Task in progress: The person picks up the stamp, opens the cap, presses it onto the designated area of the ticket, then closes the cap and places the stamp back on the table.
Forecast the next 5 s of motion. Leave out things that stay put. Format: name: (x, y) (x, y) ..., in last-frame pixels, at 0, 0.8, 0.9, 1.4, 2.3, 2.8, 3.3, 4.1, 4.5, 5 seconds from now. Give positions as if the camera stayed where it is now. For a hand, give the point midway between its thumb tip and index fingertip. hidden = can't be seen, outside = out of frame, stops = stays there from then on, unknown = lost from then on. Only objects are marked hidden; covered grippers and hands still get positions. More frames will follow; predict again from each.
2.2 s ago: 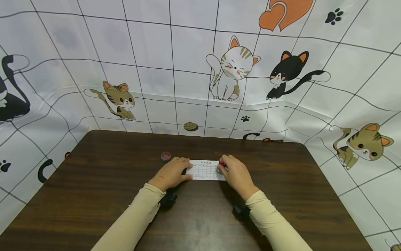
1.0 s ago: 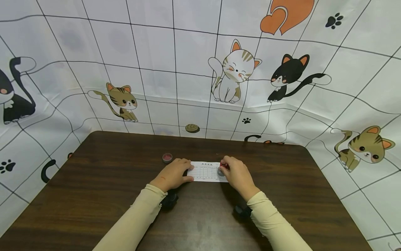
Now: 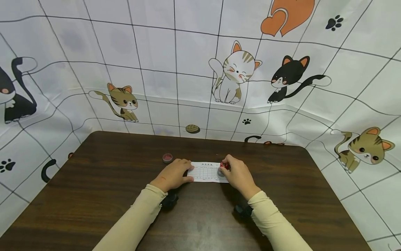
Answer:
red and gray stamp: (222, 169) (222, 169) (222, 169) (222, 169) (222, 168) (222, 169) (223, 168) (244, 160) stops
right hand: (219, 166) (218, 167) (218, 167) (218, 167) (218, 168) (218, 168) (219, 165) (245, 157) stops

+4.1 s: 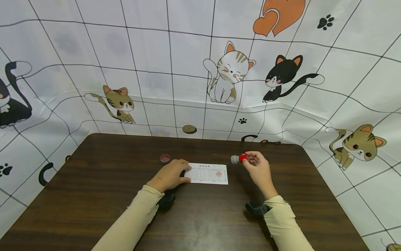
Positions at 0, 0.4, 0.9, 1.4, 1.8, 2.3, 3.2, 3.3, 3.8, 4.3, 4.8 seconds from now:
clear round stamp cap: (165, 159) (165, 159) (165, 159) (165, 159) (165, 159) (165, 159) (164, 159) (164, 159) (166, 157) (168, 154) (172, 153)
left hand: (189, 174) (188, 174) (189, 175) (189, 175) (189, 174) (179, 158) (164, 158) (164, 159) (165, 157) (168, 154) (171, 154)

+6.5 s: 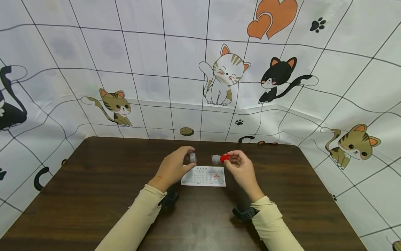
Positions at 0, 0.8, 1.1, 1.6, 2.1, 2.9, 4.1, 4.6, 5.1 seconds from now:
red and gray stamp: (221, 159) (211, 161) (210, 161) (212, 160) (212, 160) (211, 161) (225, 157) (237, 153) (237, 154)
clear round stamp cap: (192, 158) (198, 161) (200, 162) (202, 160) (202, 160) (203, 161) (218, 157) (231, 154) (233, 157)
left hand: (193, 157) (198, 161) (199, 162) (201, 162) (202, 161) (203, 162) (192, 172) (189, 177) (189, 177)
right hand: (223, 158) (213, 160) (213, 161) (215, 159) (213, 159) (212, 161) (227, 154) (238, 151) (237, 151)

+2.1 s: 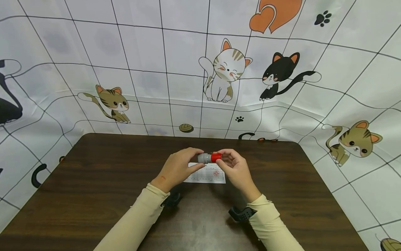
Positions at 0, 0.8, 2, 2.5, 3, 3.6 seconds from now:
red and gray stamp: (212, 158) (211, 160) (225, 154) (237, 151) (237, 152) hidden
clear round stamp cap: (202, 158) (203, 160) (218, 155) (231, 152) (233, 155) hidden
left hand: (202, 159) (203, 161) (192, 170) (189, 175) (189, 175) unknown
right hand: (214, 157) (212, 159) (227, 152) (238, 149) (237, 148) unknown

